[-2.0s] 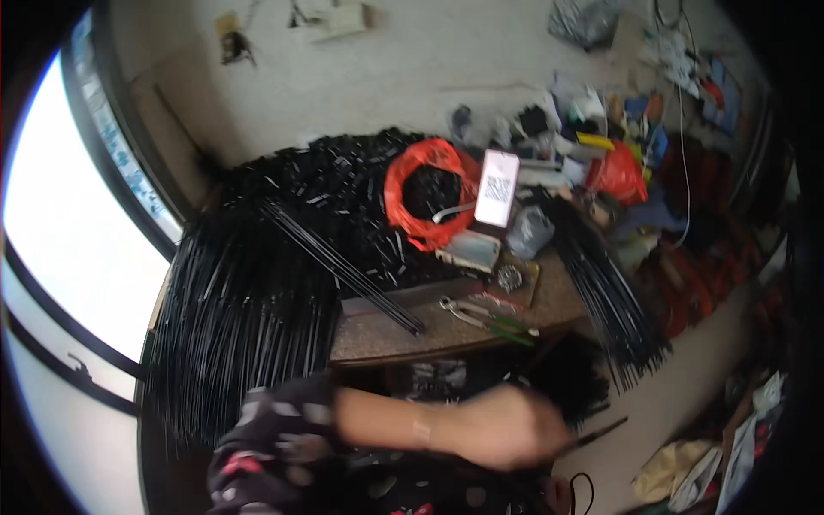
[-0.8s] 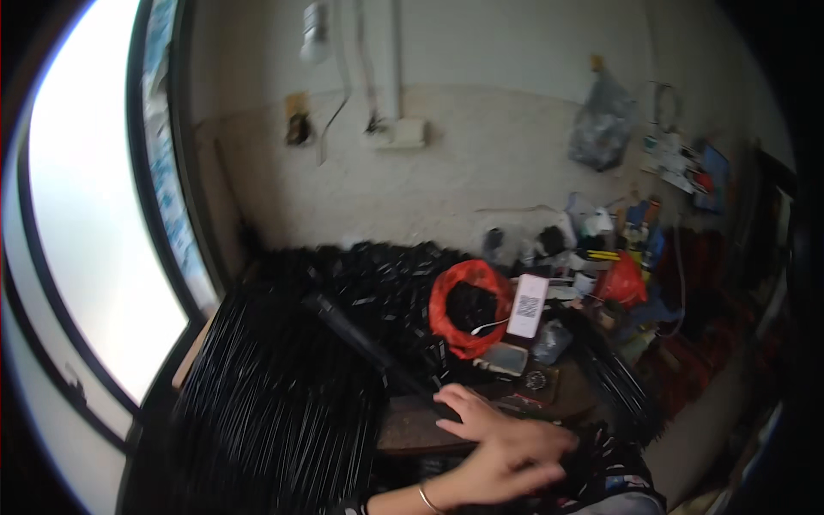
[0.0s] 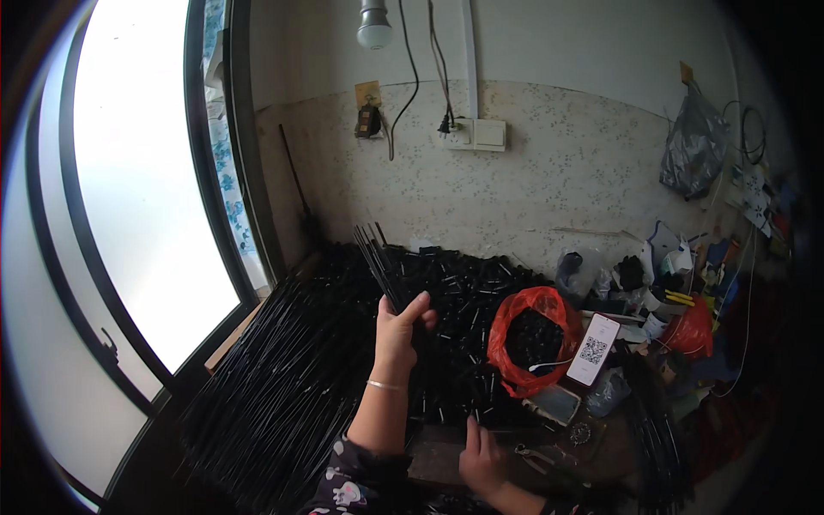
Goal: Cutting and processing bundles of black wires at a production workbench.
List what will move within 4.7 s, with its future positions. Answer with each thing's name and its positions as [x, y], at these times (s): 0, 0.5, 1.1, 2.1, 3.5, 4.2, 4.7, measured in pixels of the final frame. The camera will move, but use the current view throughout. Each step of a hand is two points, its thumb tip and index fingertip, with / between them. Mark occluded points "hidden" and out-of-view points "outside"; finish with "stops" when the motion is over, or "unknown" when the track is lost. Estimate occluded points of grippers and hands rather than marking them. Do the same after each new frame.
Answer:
bundle of black wire ribs: [404, 309] [451, 448] [452, 450] [433, 459] [452, 466] [468, 472] [467, 489]
left hand: [422, 293]/[411, 285] [488, 458]/[472, 456] [487, 450]/[476, 451] [468, 460]/[458, 464] [497, 468]/[487, 470] [507, 484]/[503, 483] [481, 495]/[486, 477]
right hand: [470, 449]/[469, 422] [583, 388]/[597, 383] [578, 387]/[593, 389] [585, 384]/[602, 376] [612, 335]/[591, 334] [503, 492]/[513, 467] [456, 499]/[463, 476]

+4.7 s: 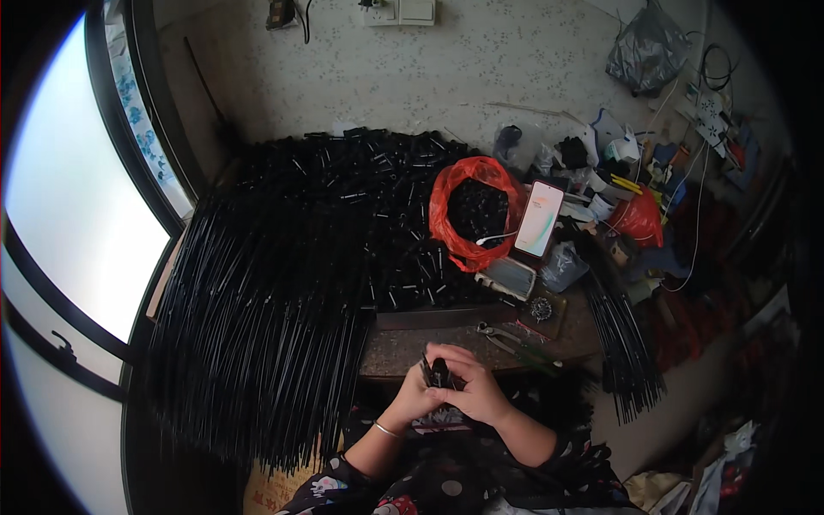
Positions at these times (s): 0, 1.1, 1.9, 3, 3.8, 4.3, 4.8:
bundle of black wire ribs: [438, 380] [446, 391] [462, 378] [440, 326] [424, 339] [430, 333] [454, 338]
green-handled pincers: [515, 345] [515, 345] [515, 345] [536, 347] [507, 366] [490, 374] [493, 396]
left hand: [456, 384]/[456, 363] [479, 402]/[471, 389] [496, 391]/[490, 372] [503, 358]/[470, 303] [481, 383]/[454, 324] [485, 383]/[460, 333] [497, 391]/[474, 342]
right hand: [430, 393]/[431, 365] [521, 400]/[521, 391] [491, 400]/[499, 380] [568, 367]/[572, 361] [515, 389]/[525, 352] [526, 390]/[533, 358] [517, 437]/[503, 427]

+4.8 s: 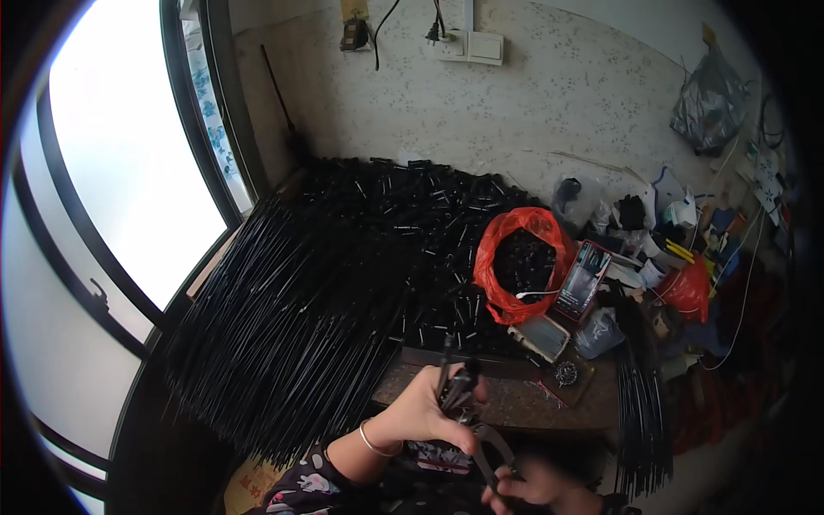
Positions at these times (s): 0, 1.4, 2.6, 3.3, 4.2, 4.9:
bundle of black wire ribs: [456, 389] [453, 391] [404, 401] [418, 419] [413, 381] [429, 397]
green-handled pincers: [489, 451] [493, 441] [528, 400] [499, 444] [511, 419] [479, 444]
left hand: [480, 449]/[476, 397] [488, 415]/[470, 382] [426, 431]/[426, 408] [423, 449]/[435, 431] [424, 404]/[433, 392] [457, 455]/[463, 387]
right hand: [497, 496]/[489, 483] [491, 461]/[495, 458] [520, 444]/[525, 427] [542, 459]/[536, 450] [549, 446]/[544, 434] [500, 473]/[505, 440]

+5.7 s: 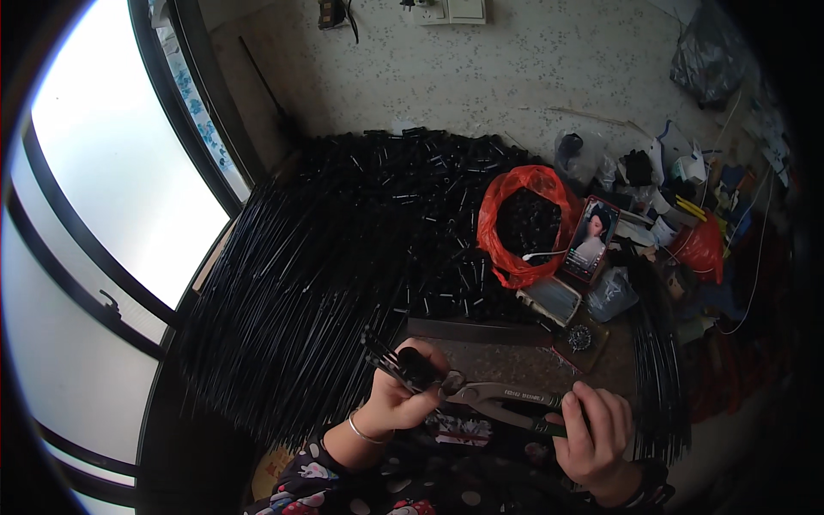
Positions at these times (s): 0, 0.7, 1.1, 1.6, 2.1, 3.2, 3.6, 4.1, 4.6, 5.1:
bundle of black wire ribs: [412, 370] [416, 366] [448, 370] [449, 365] [447, 360] [463, 364] [460, 372] stops
green-handled pincers: [505, 403] [505, 409] [503, 415] [516, 403] [500, 420] [564, 325] [563, 329] [576, 325] [567, 328] [555, 341]
left hand: [442, 391]/[433, 367] [467, 421]/[445, 358] [484, 425]/[465, 354] [483, 423]/[466, 350] [497, 403]/[468, 361] [506, 390]/[486, 358] [503, 393]/[484, 367] [494, 402]/[476, 374] [498, 399]/[480, 375] [497, 394]/[481, 377]
right hand: [557, 415]/[571, 395] [527, 432]/[540, 392] [518, 436]/[524, 402] [529, 416]/[544, 384] [507, 454]/[490, 427] [583, 346]/[586, 332] [580, 345]/[585, 331] [581, 341]/[589, 330] [579, 347]/[585, 333] [581, 351]/[579, 345]

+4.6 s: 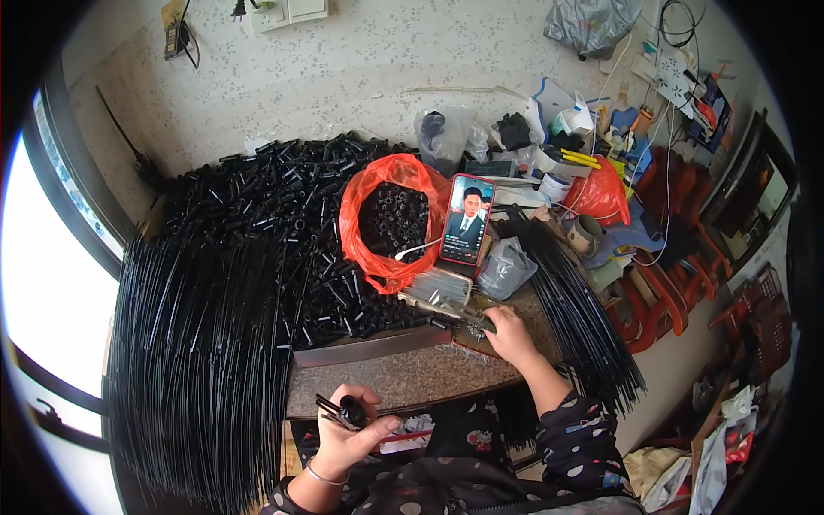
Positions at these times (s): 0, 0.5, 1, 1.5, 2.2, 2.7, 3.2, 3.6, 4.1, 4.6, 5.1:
bundle of black wire ribs: [349, 415] [351, 411] [347, 415] [361, 424] [363, 418] [391, 403] [377, 416] [374, 423] [389, 412] [320, 418] [320, 415]
green-handled pincers: [466, 315] [458, 333] [469, 323] [452, 337] [469, 317] [473, 368] [462, 390] [473, 400] [470, 407] [423, 375] [383, 460]
left hand: [399, 424]/[373, 403] [398, 418]/[376, 403] [396, 423]/[373, 408] [407, 435]/[384, 421] [406, 430]/[386, 418] [444, 426]/[406, 362] [428, 441]/[392, 380] [420, 438]/[380, 380] [423, 428]/[380, 378] [377, 443]/[366, 394] [375, 440]/[354, 407]
right hand: [486, 331]/[487, 315] [488, 335]/[484, 330] [487, 333]/[489, 322] [488, 332]/[483, 325] [494, 329]/[491, 319] [417, 409]/[429, 395] [400, 428]/[418, 405] [398, 434]/[415, 411] [404, 426]/[421, 406] [415, 433]/[416, 417] [427, 476]/[400, 449]

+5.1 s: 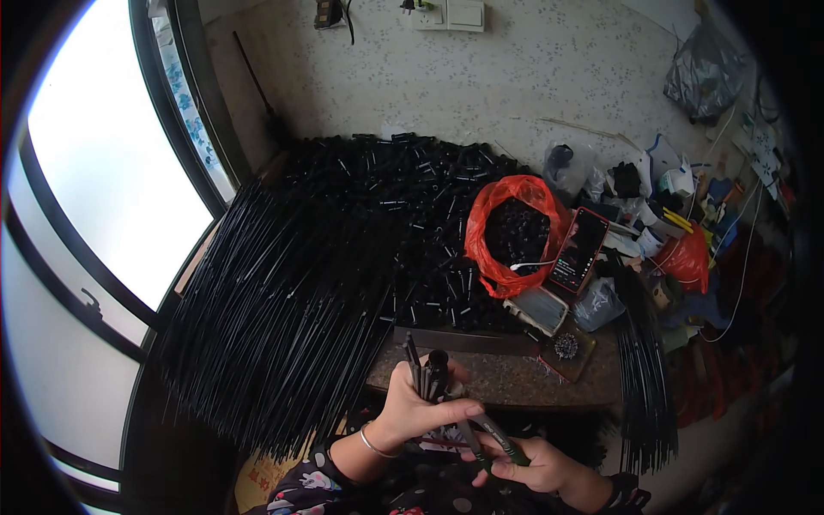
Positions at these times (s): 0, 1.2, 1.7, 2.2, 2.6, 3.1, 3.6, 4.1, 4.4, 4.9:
bundle of black wire ribs: [433, 380] [428, 383] [397, 379] [400, 364] [431, 409] [519, 425] [494, 421] [490, 416] [491, 439] [445, 449]
green-handled pincers: [482, 431] [495, 426] [527, 379] stops
left hand: [478, 412]/[464, 380] [479, 403]/[464, 374] [443, 386]/[418, 381] [434, 367]/[411, 366] [270, 346]/[290, 363] [448, 428]/[466, 438] [470, 424]/[462, 423] [486, 414]/[486, 400] [488, 437]/[505, 404] [410, 422]/[417, 419]
right hand: [495, 464]/[478, 434] [495, 450]/[495, 418] [526, 397]/[541, 375] [573, 313]/[580, 290] [593, 405]/[595, 348] [613, 423]/[587, 399] [536, 410]/[539, 406] [511, 414]/[520, 406] [507, 445]/[507, 433] outside/[534, 512]

